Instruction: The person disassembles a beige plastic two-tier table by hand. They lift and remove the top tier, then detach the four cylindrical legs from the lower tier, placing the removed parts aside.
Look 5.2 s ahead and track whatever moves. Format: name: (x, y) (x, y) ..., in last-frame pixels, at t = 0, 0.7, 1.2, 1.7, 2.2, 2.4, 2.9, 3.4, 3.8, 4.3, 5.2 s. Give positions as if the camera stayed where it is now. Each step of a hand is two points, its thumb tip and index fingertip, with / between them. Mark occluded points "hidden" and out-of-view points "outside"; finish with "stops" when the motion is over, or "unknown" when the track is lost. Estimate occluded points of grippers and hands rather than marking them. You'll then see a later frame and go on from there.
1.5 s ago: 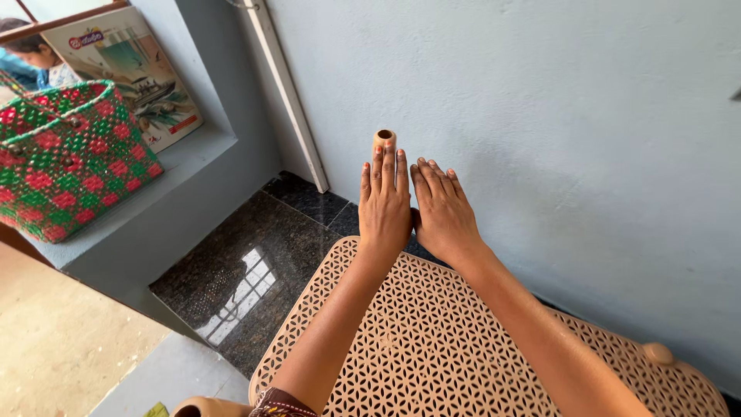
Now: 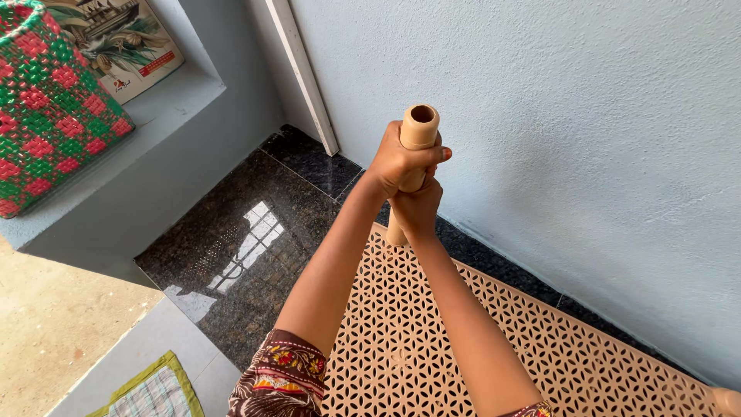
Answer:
beige cylindrical plastic table leg: (408, 185) (408, 185) (412, 186) (408, 180) (410, 169) (413, 169) (421, 183) (440, 143) (442, 139) (487, 175) (626, 261)
left hand: (449, 153)/(436, 152) (448, 134)/(425, 138) (457, 153)/(442, 142) (443, 161)/(435, 143) (451, 118)/(433, 108) (456, 116)/(435, 103) (464, 137)/(446, 132) (511, 85)/(479, 73) (445, 70)/(385, 47) (455, 169)/(470, 119) (542, 249)/(594, 212)
right hand: (387, 180)/(397, 176) (383, 178)/(391, 166) (392, 173)/(416, 160) (383, 182)/(395, 167) (390, 171)/(400, 166) (382, 169)/(396, 168) (419, 167)/(412, 158) (412, 141)/(431, 128) (431, 165)/(455, 133) (481, 182)/(489, 154) (644, 270)/(653, 236)

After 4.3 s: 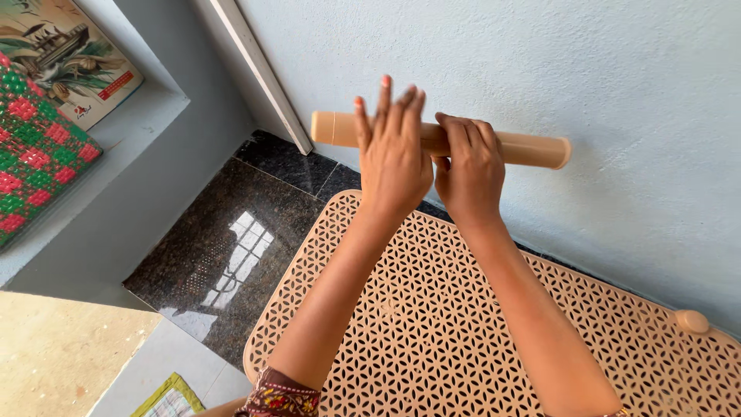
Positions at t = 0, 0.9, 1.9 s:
beige cylindrical plastic table leg: (440, 139) (554, 189) outside
left hand: (411, 138)/(415, 89) (483, 192)/(519, 150) (609, 403)/outside
right hand: (437, 148)/(438, 119) (573, 195)/(570, 161) outside

